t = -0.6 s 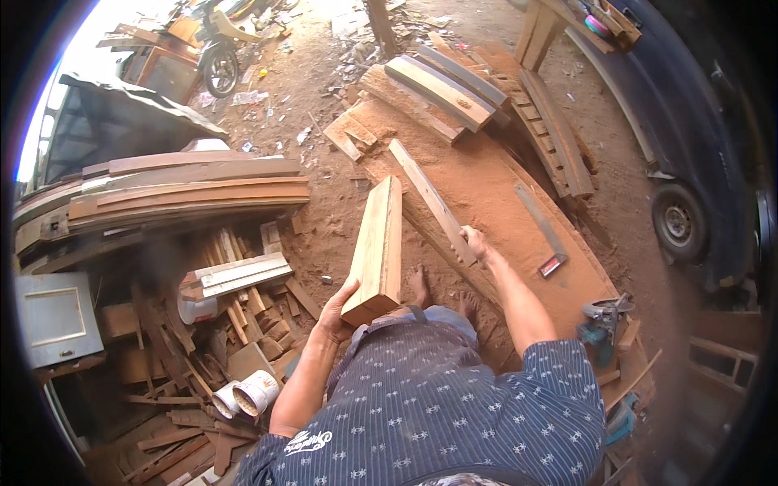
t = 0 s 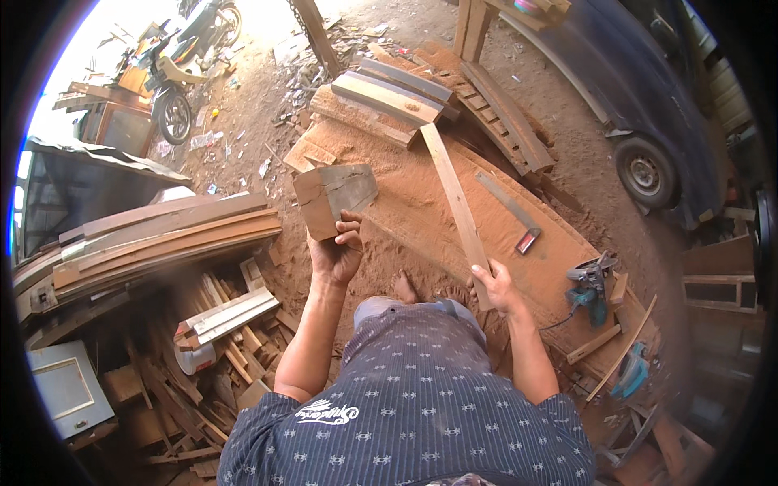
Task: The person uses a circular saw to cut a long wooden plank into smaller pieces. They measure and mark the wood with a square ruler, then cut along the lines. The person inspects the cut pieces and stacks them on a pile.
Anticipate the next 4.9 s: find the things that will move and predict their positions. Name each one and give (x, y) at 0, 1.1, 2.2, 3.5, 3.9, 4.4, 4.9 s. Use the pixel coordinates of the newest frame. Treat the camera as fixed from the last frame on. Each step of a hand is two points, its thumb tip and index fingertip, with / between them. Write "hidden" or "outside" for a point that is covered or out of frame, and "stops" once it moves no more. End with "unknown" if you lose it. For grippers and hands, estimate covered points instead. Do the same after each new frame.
thick wooden block: (333, 198) (416, 236) (444, 230) (472, 226) stops
thin wooden strip: (458, 213) (648, 355) hidden hidden hidden hidden hidden
teal circular saw with wooden guide: (590, 288) (590, 288) (590, 288) (556, 288) stops
left hand: (316, 213)/(343, 213) (407, 252)/(419, 265) (471, 260)/(458, 268) (574, 238)/(572, 256) stops
right hand: (474, 266)/(472, 268) (622, 365)/(620, 362) (628, 302)/(625, 300) (583, 317)/(578, 312) (588, 294)/(580, 286) (582, 288)/(570, 289) (584, 292)/(571, 291)

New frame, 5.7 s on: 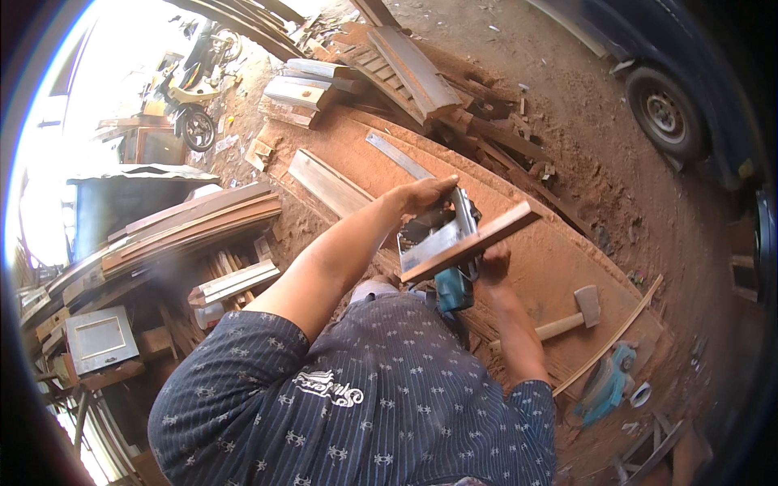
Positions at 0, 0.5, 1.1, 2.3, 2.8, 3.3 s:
left hand: (457, 178)/(461, 202) (451, 182)/(446, 200) (457, 184)/(454, 204) (410, 180)/(423, 201) (432, 206)/(434, 211) (435, 192)/(437, 195)
right hand: (473, 241)/(477, 237) (471, 245)/(463, 242) (468, 254)/(471, 247) (465, 219)/(456, 227) (497, 224)/(488, 222) (501, 245)/(520, 242)

